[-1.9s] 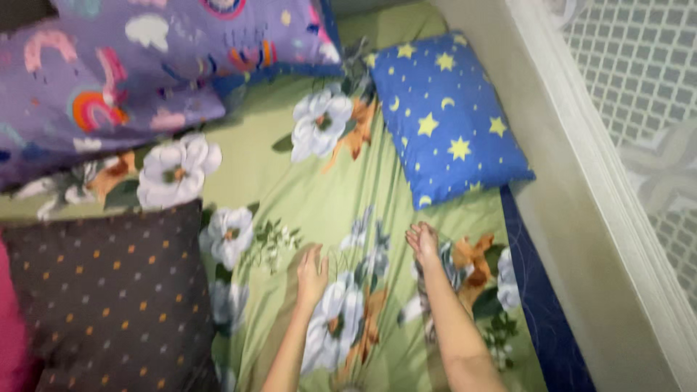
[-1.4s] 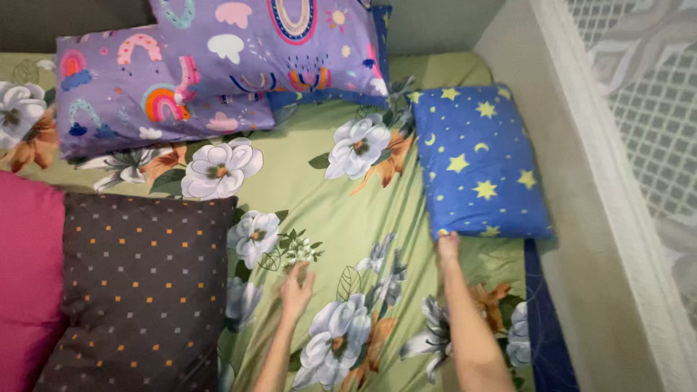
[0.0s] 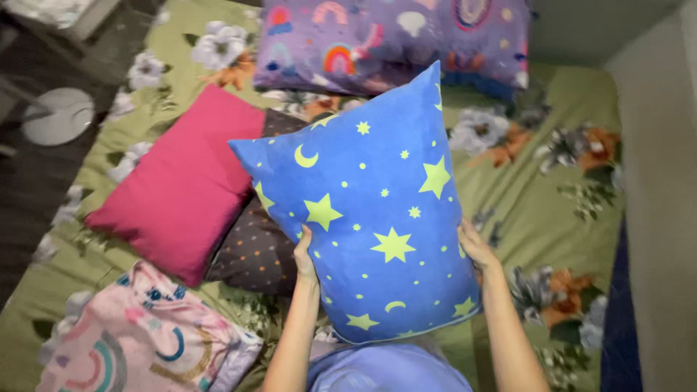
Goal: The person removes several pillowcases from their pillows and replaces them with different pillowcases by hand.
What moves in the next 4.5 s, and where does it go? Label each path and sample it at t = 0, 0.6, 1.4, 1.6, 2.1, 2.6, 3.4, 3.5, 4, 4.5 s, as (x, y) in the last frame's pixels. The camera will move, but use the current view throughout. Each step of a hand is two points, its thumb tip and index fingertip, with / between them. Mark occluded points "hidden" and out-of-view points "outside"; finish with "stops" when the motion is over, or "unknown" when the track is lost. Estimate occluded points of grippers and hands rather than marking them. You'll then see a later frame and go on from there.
blue star-and-moon pillowcase: (365, 207) (281, 198) (282, 217) (278, 218) (279, 219) (280, 215) (263, 209) (263, 211) (266, 211) (289, 205)
left hand: (305, 226)/(319, 216) (233, 234)/(244, 229) (339, 285)/(341, 291) (342, 285)/(346, 292) (341, 287)/(349, 296) (362, 304)/(358, 302) (360, 300)/(358, 304) (362, 301)/(359, 302) (354, 297)/(351, 296) (352, 298)/(346, 298)
right hand: (455, 225)/(455, 208) (394, 199)/(393, 179) (359, 312)/(353, 298) (351, 310)/(343, 296) (352, 305)/(351, 303) (352, 302)/(353, 300) (357, 294)/(359, 291) (362, 292)/(363, 291) (386, 253)/(386, 254) (420, 185)/(421, 183)

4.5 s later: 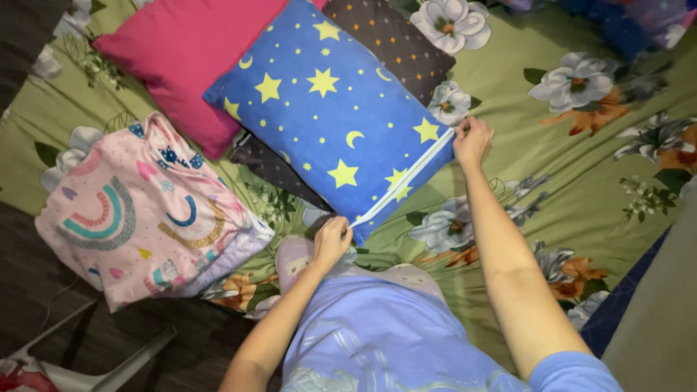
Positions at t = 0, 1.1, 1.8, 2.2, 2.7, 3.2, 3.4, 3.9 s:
blue star-and-moon pillowcase: (332, 120) (462, 233) (436, 231) (436, 246) (441, 254) (430, 270) (438, 207) (436, 205)
pale green pillow: hidden (443, 168) (448, 189) (474, 211) (480, 216) (519, 269) (503, 279) (469, 302)
left hand: (351, 227)/(345, 225) (285, 217)/(307, 180) (372, 167)/(372, 156) (381, 171)/(386, 168) (391, 176)/(398, 170) (409, 203)/(417, 203) (398, 202)/(403, 197) (502, 273)/(519, 265)
right hand: (457, 129)/(460, 126) (598, 184)/(588, 148) (513, 228)/(511, 220) (538, 232)/(543, 218) (564, 232)/(565, 223) (488, 272)/(492, 235) (489, 307)/(480, 276) (536, 290)/(551, 272)

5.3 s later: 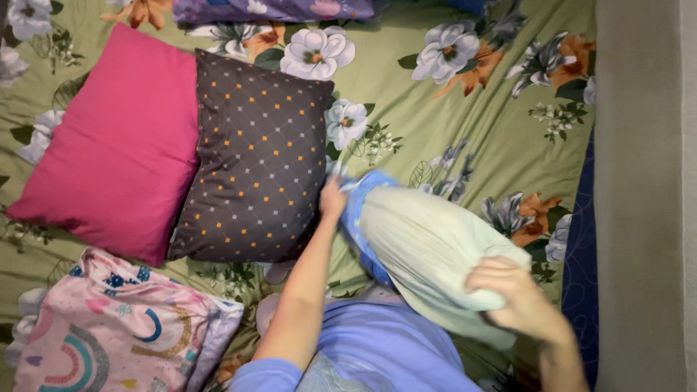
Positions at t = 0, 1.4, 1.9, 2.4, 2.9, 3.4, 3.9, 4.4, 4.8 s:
blue star-and-moon pillowcase: (362, 207) (342, 189) (347, 210) (337, 191) (357, 183) (333, 195) (289, 221) (249, 230) (250, 299)
pale green pillow: (441, 259) (458, 268) (424, 257) (425, 248) (440, 263) (428, 253) (401, 245) (416, 173) (380, 210)
left hand: (344, 186)/(343, 175) (298, 159)/(300, 142) (338, 211)/(333, 203) (359, 213)/(357, 198) (315, 172)/(316, 147) (287, 188)/(285, 184) (267, 188)/(269, 189) (210, 242)/(213, 236) (248, 250)/(251, 236)
right hand: (488, 307)/(471, 289) (484, 295)/(471, 269) (370, 269)/(393, 227) (359, 230)/(369, 215) (386, 254)/(368, 229) (389, 260)/(369, 240) (408, 237)/(398, 223) (464, 199)/(452, 191) (393, 187)/(392, 169)

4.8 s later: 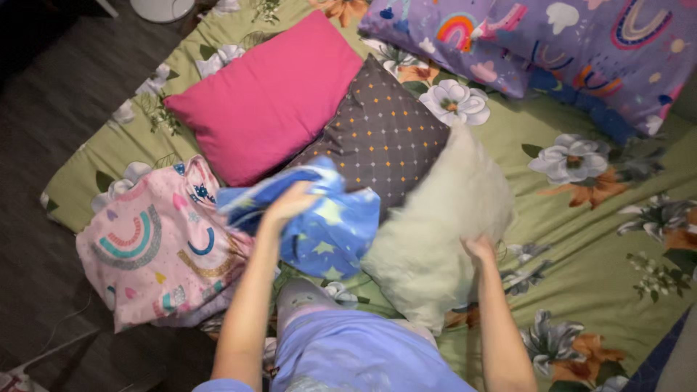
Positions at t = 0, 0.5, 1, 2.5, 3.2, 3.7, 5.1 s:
blue star-and-moon pillowcase: (316, 223) (402, 249) (377, 231) outside (134, 268) (136, 256) (136, 256)
pale green pillow: (441, 234) (432, 219) (432, 219) (432, 219) (432, 219) (435, 235) (396, 175)
dark grey dotted pillow: (376, 142) (376, 142) (376, 142) (376, 142) (376, 142) (347, 171) (266, 185)
left hand: (323, 196)/(331, 188) (377, 215)/(375, 203) (314, 168)/(321, 163) (39, 337)/(18, 339) (224, 219)/(220, 216) (301, 194)/(291, 189) (424, 43)/(412, 20)
right hand: (468, 217)/(474, 203) (429, 211)/(417, 195) (479, 241)/(463, 216) (208, 334)/(210, 332) (295, 252)/(288, 241) (388, 237)/(427, 240) (487, 50)/(484, 52)

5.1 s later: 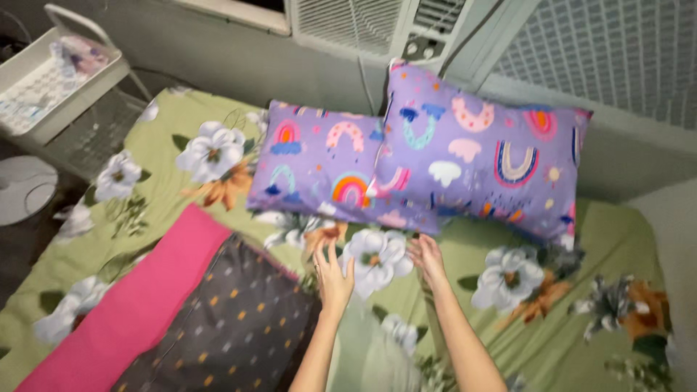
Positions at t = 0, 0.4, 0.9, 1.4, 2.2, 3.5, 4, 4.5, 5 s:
purple rainbow pillowcase: (485, 158) (481, 153) (484, 163) (415, 240) outside outside outside outside outside
left hand: (352, 259)/(332, 239) (314, 231)/(287, 212) (303, 253)/(283, 232) (354, 270)/(342, 254) outside/(89, 365) outside outside outside outside
right hand: (419, 232)/(417, 227) (408, 181)/(404, 189) (399, 214)/(396, 224) (380, 277)/(381, 291) (287, 365)/(295, 292) outside outside (283, 305)/(287, 305) (259, 300)/(279, 306)

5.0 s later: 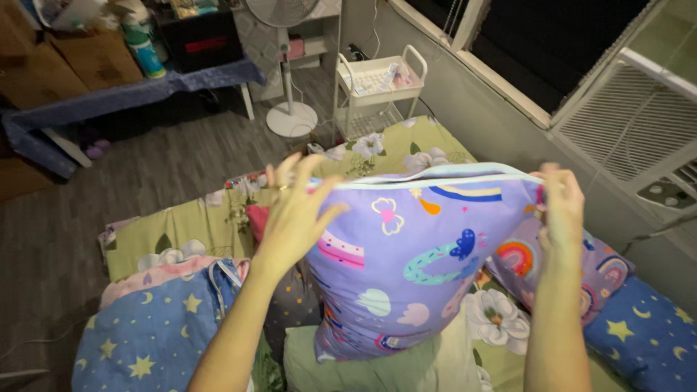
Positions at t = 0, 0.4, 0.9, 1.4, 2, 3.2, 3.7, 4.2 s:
purple rainbow pillowcase: (403, 261) (422, 259) (392, 285) (397, 302) (400, 313) (369, 271) (381, 263) (388, 196)
grey dotted pillow with white zipper: hidden (396, 204) (413, 213) (418, 229) (418, 235) (492, 314) (536, 289) (479, 275)
left hand: (335, 201)/(331, 181) (364, 261)/(366, 260) (316, 234)/(303, 215) (316, 218)/(320, 219) (327, 265)/(335, 259) (433, 258)/(445, 266) (400, 226)/(402, 230) (346, 213)/(349, 215)
right hand: (542, 170)/(541, 185) (519, 168)/(545, 158) (510, 244)/(524, 200) (538, 189)/(521, 193) (480, 259)/(472, 257) (449, 331)/(477, 285) (584, 265)/(595, 261) (472, 300)/(487, 286)

